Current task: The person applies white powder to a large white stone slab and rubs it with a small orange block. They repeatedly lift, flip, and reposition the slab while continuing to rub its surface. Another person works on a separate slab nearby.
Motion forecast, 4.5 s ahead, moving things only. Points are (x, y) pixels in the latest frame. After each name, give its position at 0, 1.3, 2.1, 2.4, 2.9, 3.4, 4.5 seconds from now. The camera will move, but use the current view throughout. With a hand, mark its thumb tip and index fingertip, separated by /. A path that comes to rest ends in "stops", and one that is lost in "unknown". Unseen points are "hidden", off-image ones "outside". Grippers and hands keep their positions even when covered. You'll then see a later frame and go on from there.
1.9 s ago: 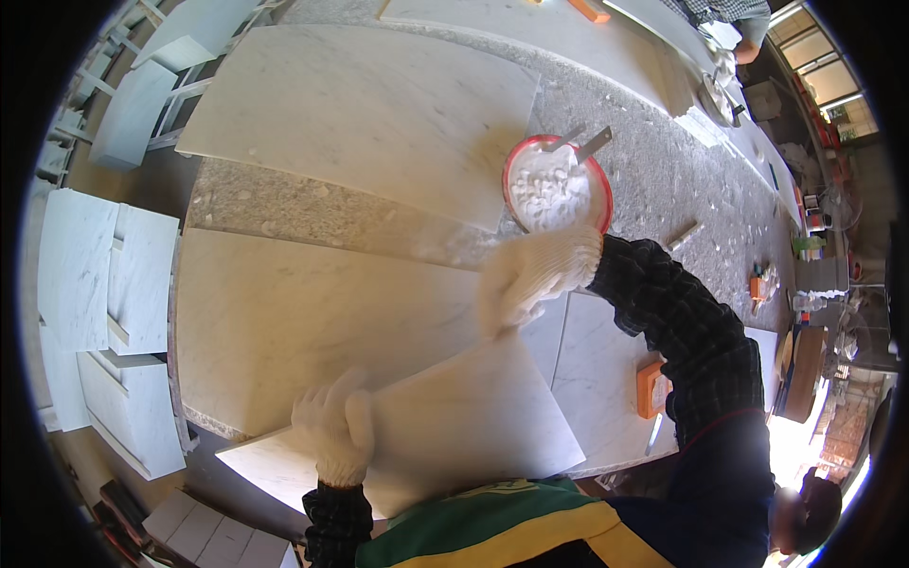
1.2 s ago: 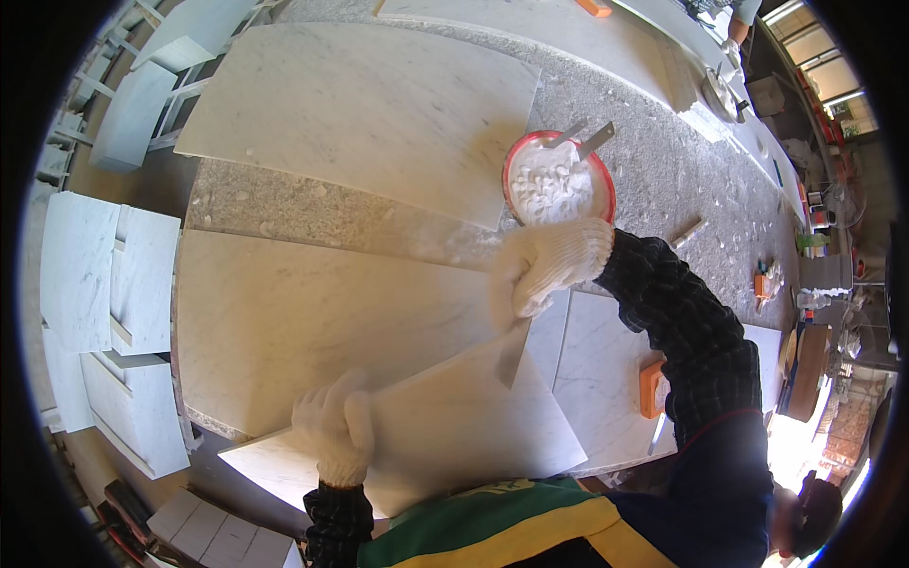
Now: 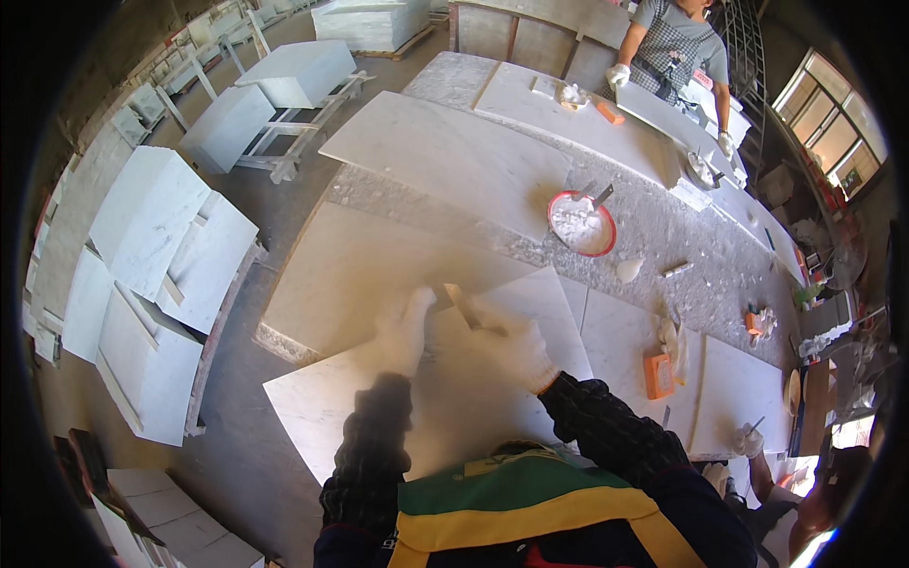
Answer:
large white marble slab: (433, 376) (445, 383) (451, 381) (447, 387) (452, 398) (426, 418) (421, 392)
flat metal scraper blade: (460, 302) (578, 375) (542, 483) (535, 485) (534, 490) (458, 497) (477, 487)
left hand: (422, 295)/(426, 300) (240, 380)/(251, 373) (342, 222)/(342, 225) (349, 236)/(342, 230) (342, 280)/(335, 252) (326, 443)/(322, 418) (370, 472)/(391, 472)
right hand: (479, 335)/(478, 306) (585, 394)/(579, 398) (529, 494)/(526, 488) (520, 496)/(517, 491) (520, 504)/(516, 499) (456, 517)/(445, 514) (472, 504)/(462, 502)

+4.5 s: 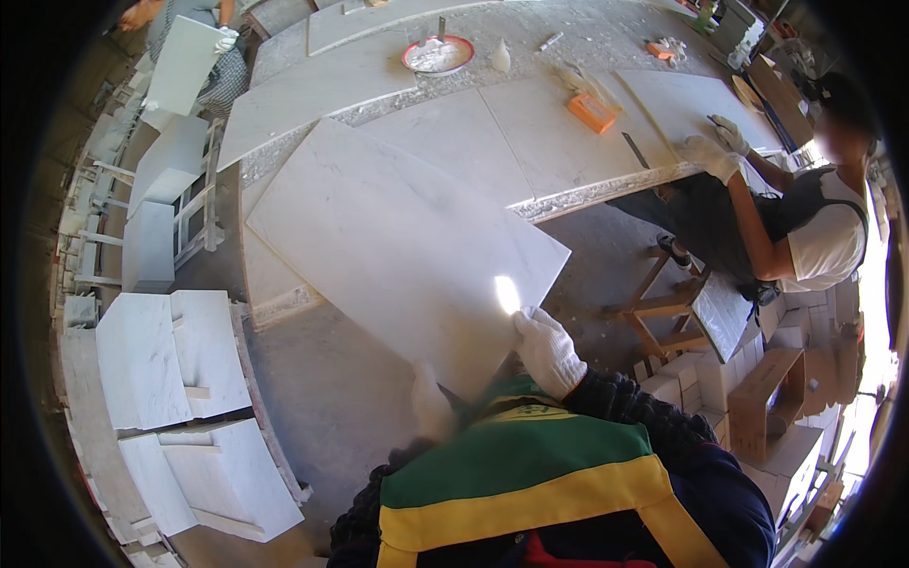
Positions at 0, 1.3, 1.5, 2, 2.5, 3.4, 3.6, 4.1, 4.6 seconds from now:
large white marble slab: (402, 253) (427, 250) (414, 257) (416, 257) (417, 257) (419, 257) (416, 257) stops
flat metal scraper blade: (508, 297) (523, 240) (518, 249) (526, 260) (512, 262) (513, 290) (526, 281) (509, 299) (533, 266)
left hand: (418, 362)/(439, 355) (498, 328)/(468, 292) (496, 328)/(469, 296) (498, 329)/(472, 294) (498, 324)/(471, 293) (495, 326)/(459, 302) (497, 324)/(457, 302) (494, 322)/(458, 301) (497, 330)/(455, 302)
right hand: (517, 316)/(508, 322) (543, 231)/(529, 228) (535, 237)/(518, 236) (546, 244)/(530, 249) (530, 246)/(514, 250) (524, 259)/(510, 288) (527, 250)/(516, 285) (505, 283)/(497, 300) (534, 234)/(527, 259)

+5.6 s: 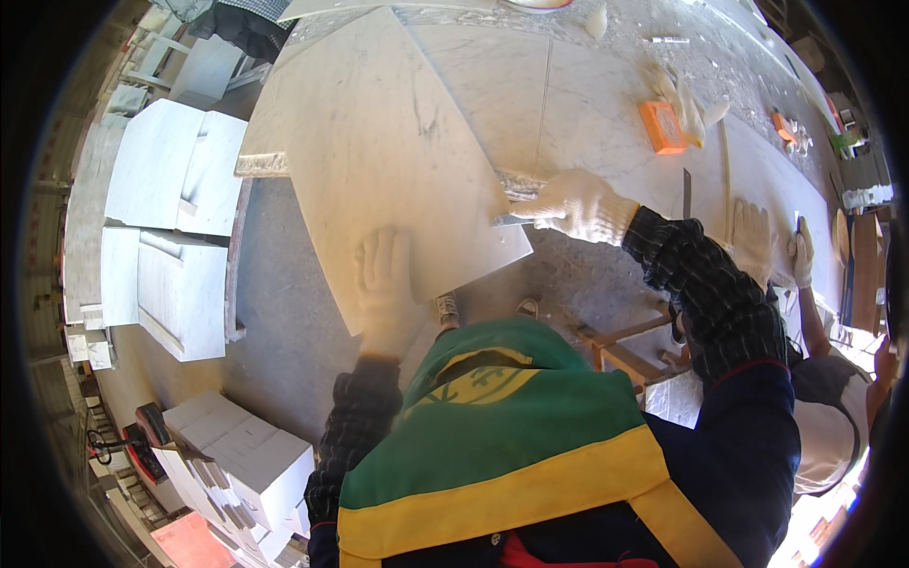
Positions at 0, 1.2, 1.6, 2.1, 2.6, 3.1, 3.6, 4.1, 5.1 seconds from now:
flat metal scraper blade: (513, 220) (509, 237) (527, 238) (524, 236) (526, 235) (524, 238) (523, 236) (523, 234) (512, 238)
left hand: (424, 278)/(405, 235) (420, 284)/(413, 236) (420, 288)/(434, 245) (422, 290)/(438, 248) (422, 287)/(439, 246) (439, 301)/(436, 248) (438, 297)/(438, 249) (420, 285)/(437, 247) (425, 286)/(439, 246)
right hand: (537, 221)/(510, 214) (541, 243)/(520, 231) (549, 257)/(531, 229) (547, 261)/(523, 227) (545, 261)/(522, 224) (543, 259)/(524, 226) (541, 258)/(523, 223) (534, 256)/(516, 225) (525, 260)/(510, 227)

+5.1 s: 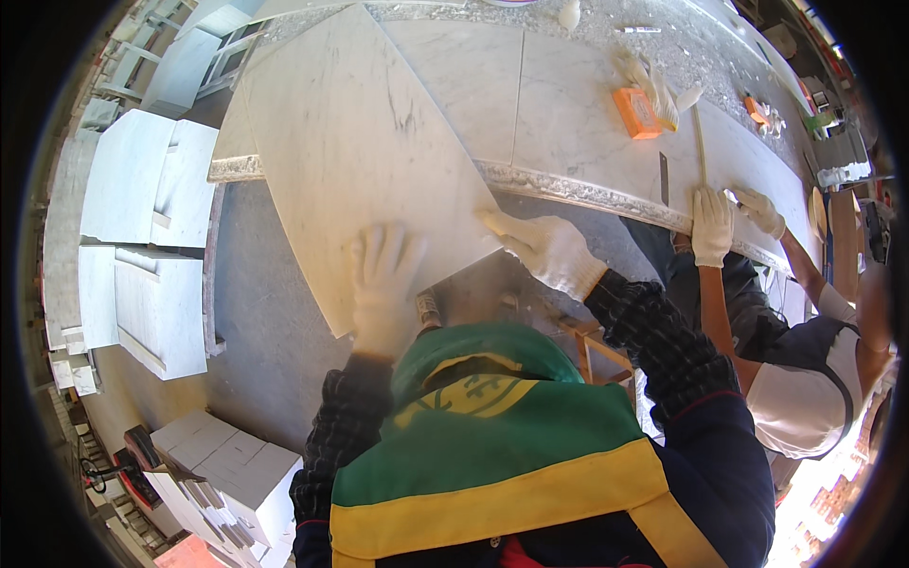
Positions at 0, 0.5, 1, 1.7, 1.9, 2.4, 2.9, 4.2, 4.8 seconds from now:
large white marble slab: (366, 168) (368, 165) (369, 163) (373, 169) (373, 169) (371, 171) (373, 169) (386, 146) (417, 127)
flat metal scraper blade: (491, 227) (496, 225) (559, 228) (531, 245) (555, 221) (491, 228) (491, 228) (542, 307) (620, 244)
left hand: (406, 282)/(419, 240) (402, 280)/(418, 240) (413, 282)/(422, 235) (508, 308)/(532, 290) (477, 301)/(495, 273) (418, 272)/(436, 230) (420, 273)/(437, 229) (467, 245)/(499, 195) (497, 305)/(511, 296)
right hand: (507, 248)/(489, 216) (503, 244)/(486, 222) (571, 257)/(562, 226) (546, 284)/(555, 223) (569, 255)/(561, 214) (518, 226)/(503, 218) (519, 232)/(507, 225) (543, 332)/(550, 314) (614, 257)/(609, 258)

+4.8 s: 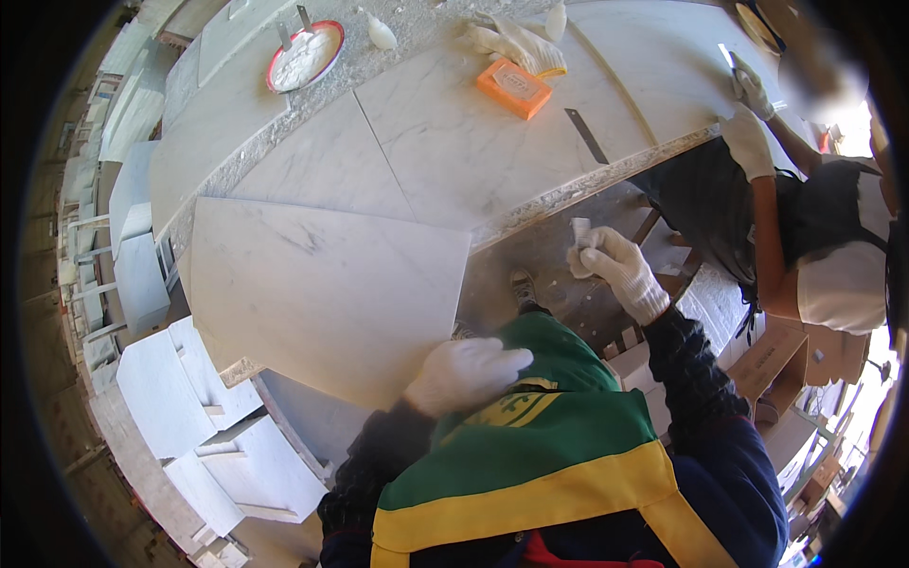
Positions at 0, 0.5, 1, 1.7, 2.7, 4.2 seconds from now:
large white marble slab: (327, 295) (328, 299) (324, 291) (307, 282) (294, 278) (329, 301)
flat metal scraper blade: (581, 234) (466, 237) (495, 196) (365, 68) (342, 60) (502, 242)
left hand: (500, 366)/(507, 352) (361, 221)/(351, 197) (362, 223)/(354, 201) (365, 223)/(356, 204) (370, 225)/(357, 204) (358, 218)/(350, 200)
right hand: (581, 253)/(579, 253) (494, 249)/(476, 225) (526, 221)/(508, 194) (383, 67)/(379, 65) (353, 60)/(354, 62) (529, 255)/(523, 237)

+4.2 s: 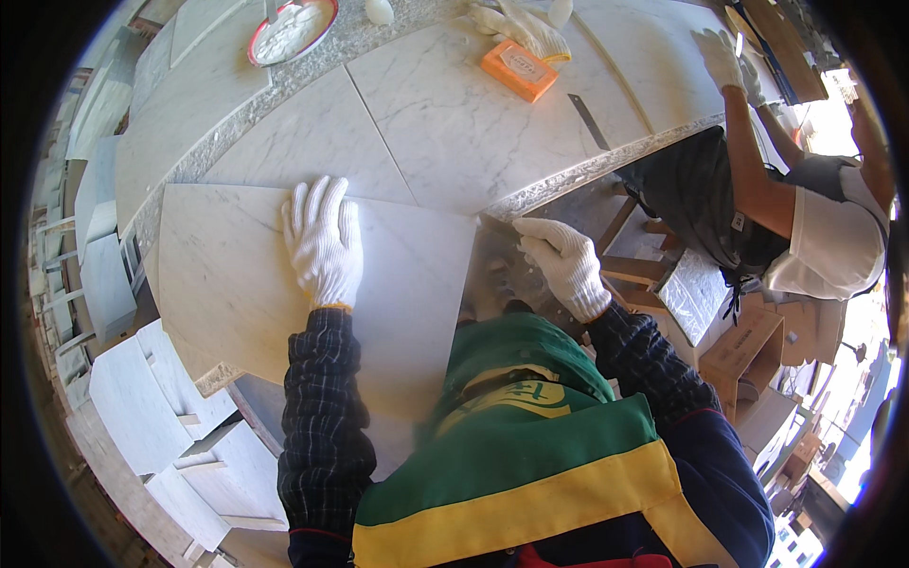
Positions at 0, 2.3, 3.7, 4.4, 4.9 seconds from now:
large white marble slab: (315, 295) (315, 296) (317, 284) (309, 279) (283, 291)
flat metal scraper blade: (500, 227) (494, 240) (407, 96) (415, 81) (504, 146)
left hand: (347, 203)/(338, 184) (347, 203)/(337, 184) (354, 204)/(343, 183) (355, 209)/(338, 184) (410, 16)/(356, 31)
right hand: (528, 240)/(521, 223) (522, 250)/(514, 233) (440, 103)/(429, 96) (444, 89)/(438, 80) (526, 158)/(520, 143)

